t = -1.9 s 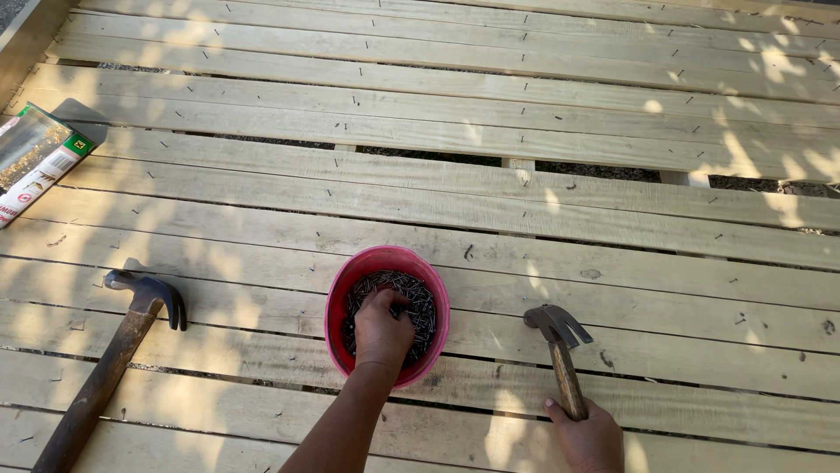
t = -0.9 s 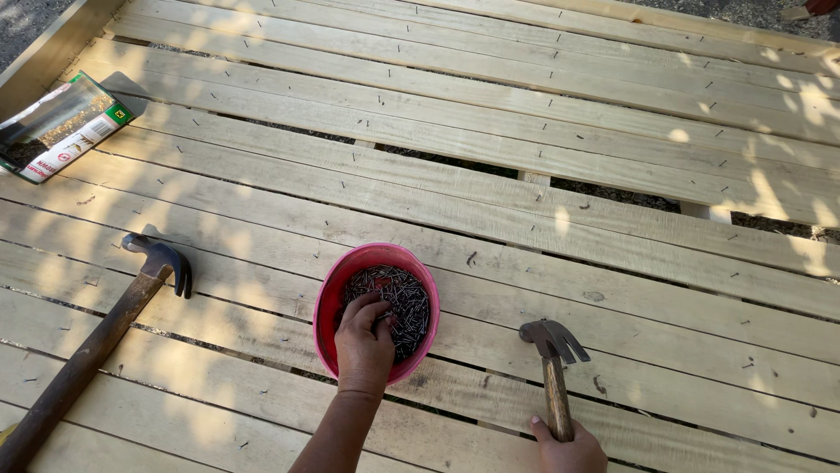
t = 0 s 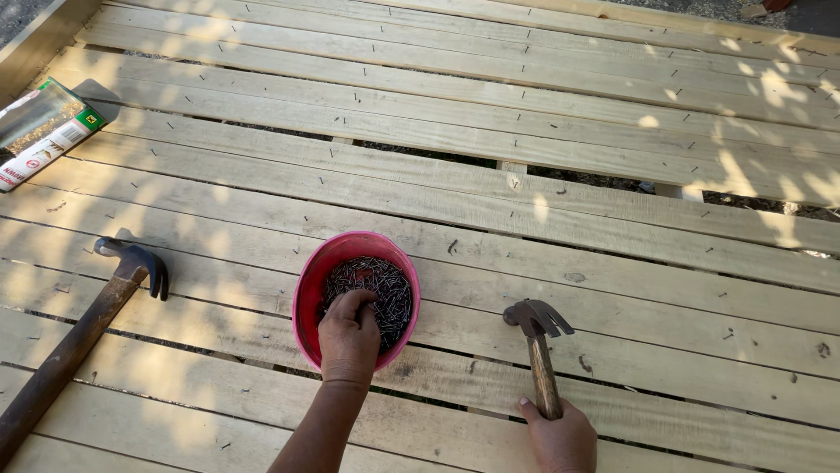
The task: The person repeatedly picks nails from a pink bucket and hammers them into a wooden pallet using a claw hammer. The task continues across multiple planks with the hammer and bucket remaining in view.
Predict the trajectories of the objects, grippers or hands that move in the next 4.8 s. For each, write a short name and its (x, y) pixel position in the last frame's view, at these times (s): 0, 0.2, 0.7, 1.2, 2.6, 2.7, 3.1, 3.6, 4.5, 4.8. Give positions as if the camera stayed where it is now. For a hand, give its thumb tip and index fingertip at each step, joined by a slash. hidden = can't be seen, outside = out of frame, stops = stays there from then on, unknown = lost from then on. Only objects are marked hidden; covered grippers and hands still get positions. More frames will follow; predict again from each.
claw hammer with light wooden handle: (539, 355) (541, 353) (540, 350) (538, 348) (535, 387) (536, 386) (539, 394) (543, 392) (544, 365) (549, 364)
small metal nail: hidden hidden (393, 291) (479, 329) (494, 334) (494, 333) (496, 334) (498, 335) hidden hidden
left hand: (367, 303)/(373, 293) (365, 304)/(372, 284) (384, 298)/(392, 289) (480, 326)/(485, 321) (492, 334)/(494, 333) (493, 334)/(494, 332) (496, 334)/(496, 331) (496, 338)/(498, 337) (466, 304)/(473, 300) (385, 300)/(391, 280)
right hand: (523, 401)/(537, 415) (524, 400)/(538, 415) (523, 397)/(534, 414) (518, 396)/(532, 420) (522, 437)/(542, 439) (521, 438)/(544, 440) (522, 443)/(545, 434) (525, 442)/(545, 443) (530, 419)/(553, 433) (542, 420)/(559, 422)

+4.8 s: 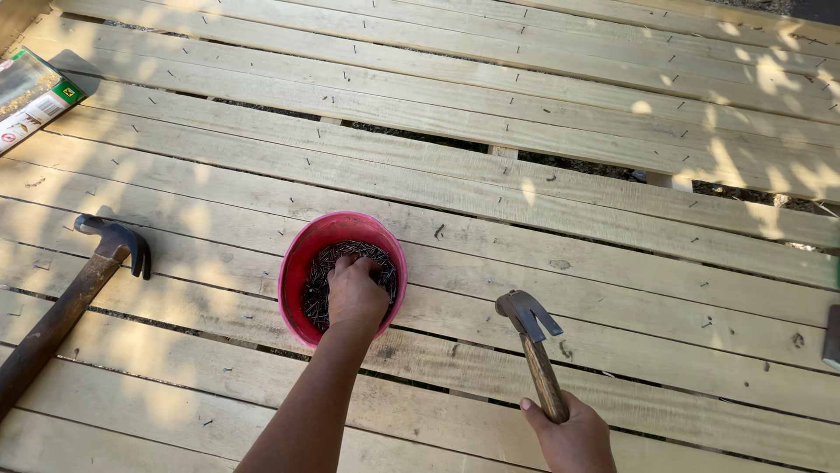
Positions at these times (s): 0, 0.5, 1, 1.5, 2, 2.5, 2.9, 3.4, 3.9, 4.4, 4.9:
claw hammer with light wooden handle: (534, 351) (518, 355) (533, 370) (535, 367) (535, 367) (531, 414) (528, 409) (526, 407) (521, 403) (541, 381) (524, 398)
small metal nail: hidden hidden hidden hidden (402, 292) (474, 363) (474, 357) (479, 361) (478, 364) hidden hidden
left hand: (374, 285)/(380, 265) (398, 296)/(403, 291) (395, 288)/(396, 285) (380, 302)/(382, 279) (398, 293)/(403, 288) (472, 359)/(472, 355) (471, 357)/(472, 354) (479, 364)/(478, 362) (476, 366)/(475, 363) (466, 352)/(473, 343) (406, 309)/(402, 290)
right hand: (525, 404)/(542, 406) (513, 411)/(529, 417) (512, 413)/(524, 427) (514, 414)/(523, 431) (513, 413)/(525, 434) (515, 458)/(529, 455) (515, 460)/outside (514, 458)/(526, 470) (508, 455)/(522, 464) (518, 433)/(532, 443) (510, 448)/(527, 447)

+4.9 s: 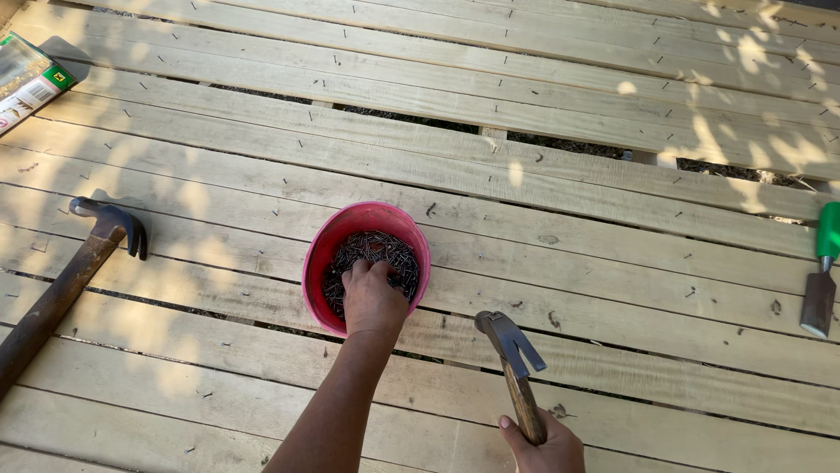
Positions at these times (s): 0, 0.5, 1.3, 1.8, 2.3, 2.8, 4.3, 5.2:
claw hammer with light wooden handle: (516, 374) (517, 375) (508, 387) (511, 388) (518, 382) (520, 384) (518, 378) (497, 429)
small metal nail: hidden hidden hidden hidden hidden (404, 275) (465, 383) (456, 381)
left hand: (399, 288)/(395, 269) (394, 292)/(399, 281) (387, 268)/(389, 261) (386, 276)/(389, 267) (392, 269)/(391, 259) (403, 278)/(406, 268) (463, 383)/(464, 382) (456, 378)/(458, 380)
right hand: (503, 421)/(519, 421) (500, 424)/(515, 433) (499, 432)/(516, 424) (497, 429)/(515, 420) (504, 427)/(519, 431) (503, 425)/(519, 431) (502, 424)/(513, 447) outside/(508, 468)

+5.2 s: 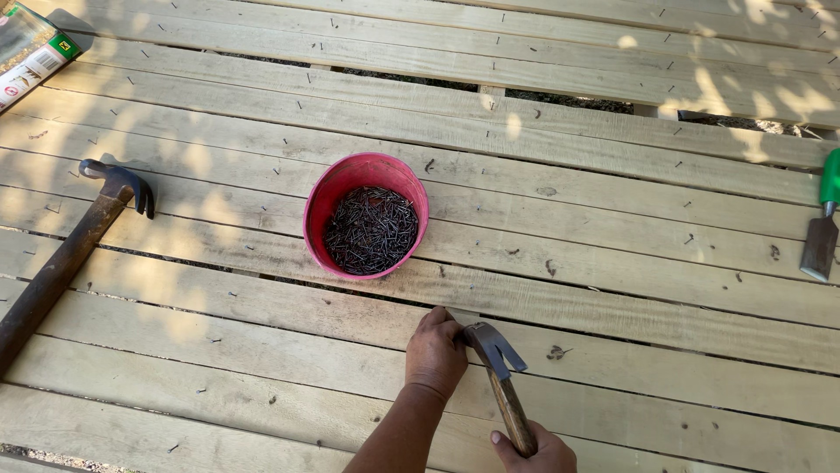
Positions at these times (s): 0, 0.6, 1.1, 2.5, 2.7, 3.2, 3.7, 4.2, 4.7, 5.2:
claw hammer with light wooden handle: (501, 386) (498, 365) (512, 352) (526, 357) (523, 355) (518, 350) (521, 346) (509, 378) (512, 375) (513, 372)
small metal nail: hidden hidden hidden hidden hidden hidden hidden (415, 315) (452, 377) (458, 373)
left hand: (459, 335)/(462, 337) (444, 336)/(445, 333) (447, 335)/(447, 333) (382, 278)/(386, 270) (388, 313)/(395, 306) (392, 311)/(394, 302) (380, 314)/(388, 283) (412, 318)/(417, 310) (450, 377)/(450, 373) (457, 376)/(458, 371)
right hand: (494, 430)/(512, 423) (501, 420)/(518, 419) (499, 407)/(517, 403) (514, 398)/(528, 398) (512, 398)/(523, 399) (510, 395)/(518, 401) (512, 393)/(521, 399) (507, 428)/(521, 428) (506, 426)/(517, 435) (507, 430)/(521, 444)

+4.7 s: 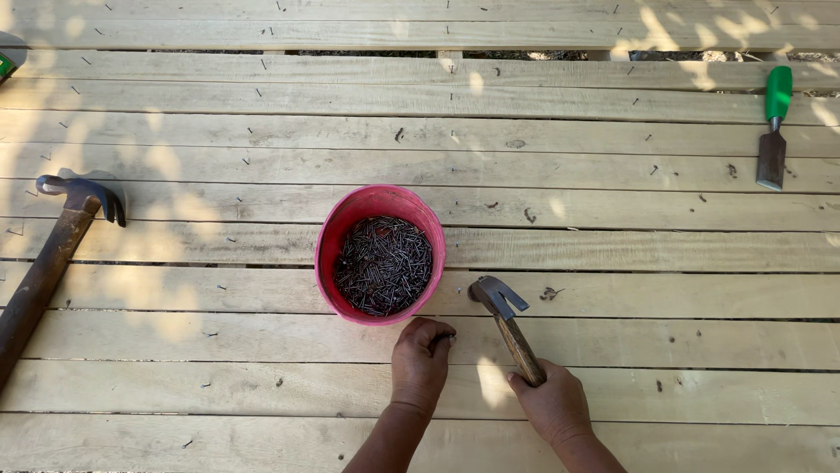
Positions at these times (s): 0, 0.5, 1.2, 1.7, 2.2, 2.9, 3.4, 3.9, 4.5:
claw hammer with light wooden handle: (508, 328) (509, 325) (512, 355) (507, 359) (502, 356) (514, 351) (521, 359) (513, 336) (514, 335)
left hand: (449, 339)/(449, 334) (456, 335)/(456, 331) (453, 330)/(451, 328) (450, 333)/(450, 328) (435, 332)/(436, 328) (432, 331)/(434, 328) (386, 267)/(386, 237) (394, 263)/(395, 258) (380, 263)/(383, 247)
right hand: (509, 376)/(521, 383) (510, 379)/(526, 390) (515, 405)/(533, 397) (507, 406)/(522, 396) (505, 401)/(520, 394) (501, 403)/(524, 412) (499, 409)/(516, 408) (508, 390)/(526, 405) (510, 386)/(526, 401)

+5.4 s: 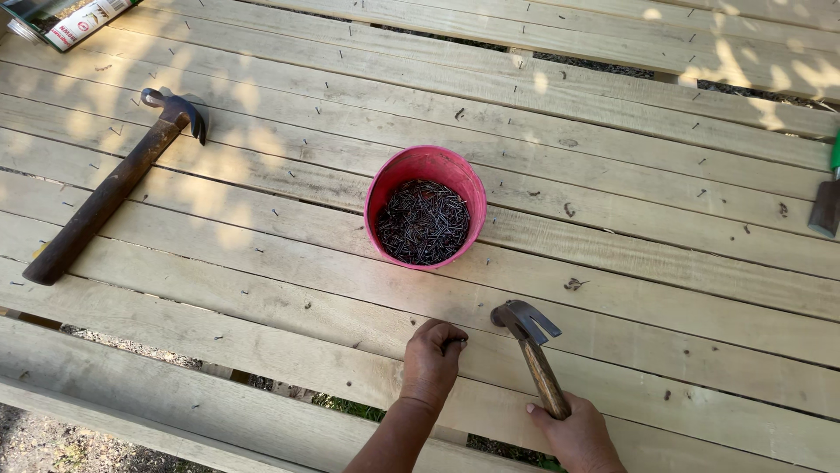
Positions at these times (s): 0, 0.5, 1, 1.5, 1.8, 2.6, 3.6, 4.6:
claw hammer with light wooden handle: (534, 356) (531, 371) (530, 380) (529, 381) (519, 382) (515, 375) (522, 388) (516, 379)
left hand: (463, 340)/(462, 337) (465, 344)/(466, 341) (468, 343)/(468, 341) (468, 345)/(468, 344) (467, 347)/(465, 346) (451, 343)/(453, 339) (425, 248)/(431, 242) (414, 231)/(418, 224)
right hand: (527, 406)/(546, 415) (529, 422)/(545, 418) (530, 428)/(546, 422) (529, 428)/(545, 419) (517, 429)/(532, 422) (519, 426)/(537, 422) (521, 430)/(533, 422) (520, 424)/(529, 423)

